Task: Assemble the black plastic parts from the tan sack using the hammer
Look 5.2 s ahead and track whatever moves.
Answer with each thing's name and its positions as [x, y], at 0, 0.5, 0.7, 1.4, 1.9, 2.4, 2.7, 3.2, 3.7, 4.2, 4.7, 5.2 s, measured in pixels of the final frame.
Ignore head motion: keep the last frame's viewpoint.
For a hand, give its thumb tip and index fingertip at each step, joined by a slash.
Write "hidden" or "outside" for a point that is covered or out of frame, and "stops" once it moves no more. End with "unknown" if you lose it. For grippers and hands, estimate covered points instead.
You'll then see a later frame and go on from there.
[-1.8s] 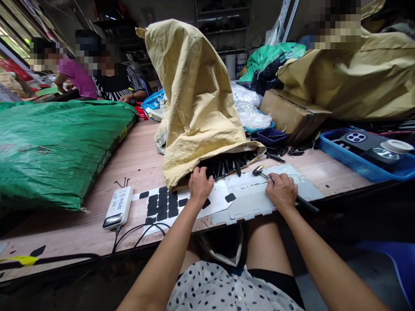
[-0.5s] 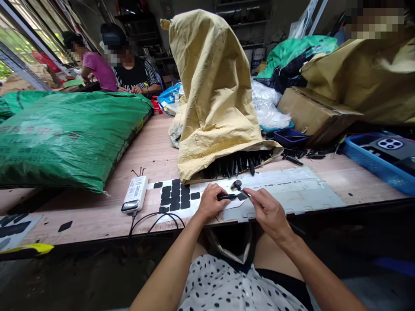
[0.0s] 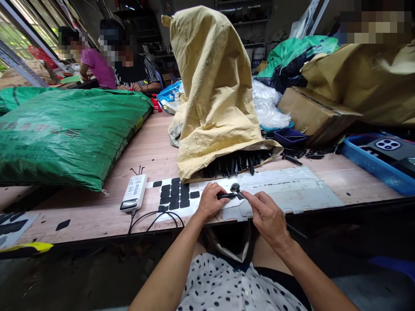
small hammer with black handle: [268, 212] [302, 199] [301, 197] [299, 196] [300, 196] [300, 196] [301, 196] [299, 195] [300, 196] [270, 212] [271, 215] [307, 198]
left hand: [228, 199]/[227, 196] [228, 198]/[227, 195] [228, 198]/[227, 195] [228, 197]/[228, 195] [231, 200]/[232, 199] [241, 250]/[242, 243] [206, 172]/[207, 172] [209, 177]/[207, 173] [232, 200]/[232, 194] stops
right hand: [255, 204]/[241, 193] [281, 186]/[276, 181] [284, 185]/[281, 180] [281, 181]/[280, 177] [280, 182]/[280, 177] [280, 181]/[280, 177] [280, 182]/[280, 177] [281, 181]/[280, 176] [279, 179]/[279, 175] [252, 196]/[244, 187] [252, 200]/[243, 191] [284, 180]/[280, 175]

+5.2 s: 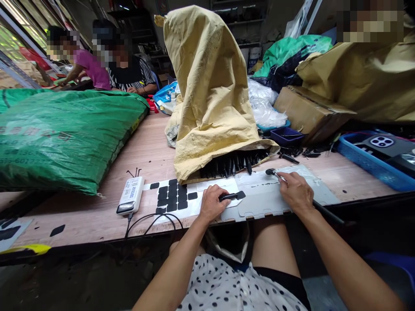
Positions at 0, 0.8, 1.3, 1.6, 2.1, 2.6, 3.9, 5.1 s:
small hammer with black handle: [305, 197] [305, 194] [305, 194] [305, 193] [305, 193] [305, 193] [264, 211] [282, 210]
black plastic part: [228, 197] [228, 195] [246, 246] hidden hidden hidden hidden hidden
left hand: [228, 200]/[229, 196] [228, 196]/[229, 195] [246, 247]/[248, 245] [219, 242]/[220, 231] [251, 248]/[251, 241] [219, 166]/[215, 169] [229, 198]/[231, 193] [227, 197]/[230, 193]
right hand: [282, 179]/[277, 174] [283, 177]/[282, 172] [283, 177]/[283, 173] [283, 177]/[282, 173] [283, 177]/[283, 173] [283, 177]/[282, 174] [246, 197]/[239, 188] [261, 193]/[255, 182]

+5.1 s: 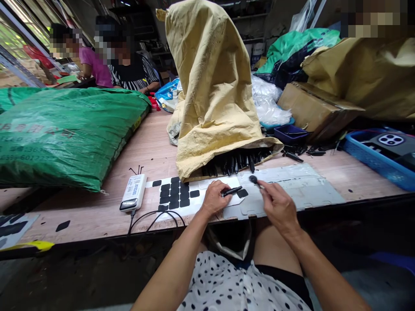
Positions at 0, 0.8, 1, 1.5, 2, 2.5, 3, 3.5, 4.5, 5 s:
small hammer with black handle: [285, 208] [309, 203] stops
left hand: [229, 196]/[231, 192] [233, 205]/[236, 186] [230, 199]/[235, 191] [231, 197]/[235, 193] [230, 197]/[232, 197] [229, 196]/[232, 197] [228, 195]/[232, 194] [227, 196]/[231, 194] [231, 197]/[231, 195] [233, 198]/[233, 195]
right hand: [263, 191]/[257, 181] [231, 192]/[232, 199] [234, 194]/[239, 202] [236, 200]/[238, 198] [235, 198]/[239, 202] [238, 198]/[240, 203] [237, 200]/[239, 200] [236, 200]/[238, 199] [235, 200]/[238, 197] [238, 198]/[242, 203]

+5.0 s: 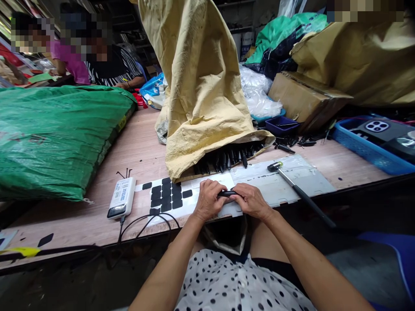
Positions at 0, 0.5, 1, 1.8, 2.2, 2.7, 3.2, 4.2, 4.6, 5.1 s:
small hammer with black handle: [302, 194] [302, 194] [302, 194] [302, 194] [302, 194] [302, 194] [302, 194] [293, 199] [258, 218] [260, 217]
black plastic part: [228, 194] [229, 193] [227, 193] [230, 192] [239, 241] hidden hidden hidden hidden hidden
left hand: [227, 196]/[227, 192] [228, 196]/[227, 192] [226, 195]/[227, 194] [228, 195]/[228, 192] [238, 246]/[239, 241] [214, 181]/[214, 178] [199, 168]/[196, 168] [225, 195]/[226, 191] stops
right hand: [232, 195]/[236, 200] [230, 197]/[232, 195] [232, 194]/[236, 200] [240, 196]/[236, 184] [245, 189]/[241, 179] [243, 188]/[239, 183] [243, 186]/[239, 183] [280, 185]/[278, 182] [242, 205]/[232, 191] [246, 203]/[235, 191]

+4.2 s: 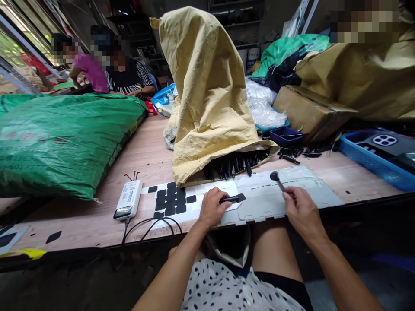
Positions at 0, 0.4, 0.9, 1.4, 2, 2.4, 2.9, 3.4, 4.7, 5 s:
small hammer with black handle: [298, 210] [262, 227] [264, 226] [314, 199] stops
right hand: [284, 194]/[283, 192] [246, 213]/[236, 199] [250, 211]/[239, 199] [298, 187]/[296, 179] [232, 204]/[231, 199] [232, 202]/[233, 201] [231, 202]/[233, 200] [231, 200]/[233, 201] [231, 202]/[236, 204] [232, 201]/[235, 204]

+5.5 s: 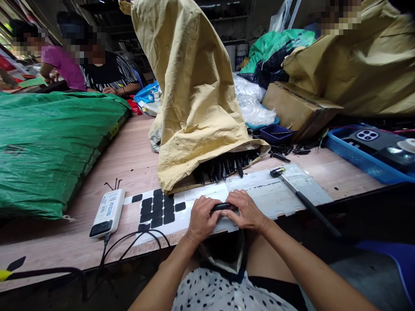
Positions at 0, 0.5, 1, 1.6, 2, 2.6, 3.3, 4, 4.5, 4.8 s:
black plastic part: [222, 206] [222, 206] [218, 203] [237, 253] hidden hidden hidden hidden hidden hidden
left hand: [221, 208]/[222, 205] [222, 209]/[223, 205] [221, 207]/[221, 202] [243, 253]/[237, 264] [235, 241]/[233, 247] [230, 159]/[224, 161] [224, 205]/[228, 193] [218, 205]/[224, 202] stops
right hand: [222, 212]/[226, 209] [224, 208]/[228, 210] [232, 206]/[229, 198] [238, 195]/[233, 196] [237, 196]/[233, 197] [237, 195]/[235, 197] [229, 200]/[228, 202] [228, 204]/[229, 208] [227, 207]/[231, 208] [227, 208]/[232, 208]

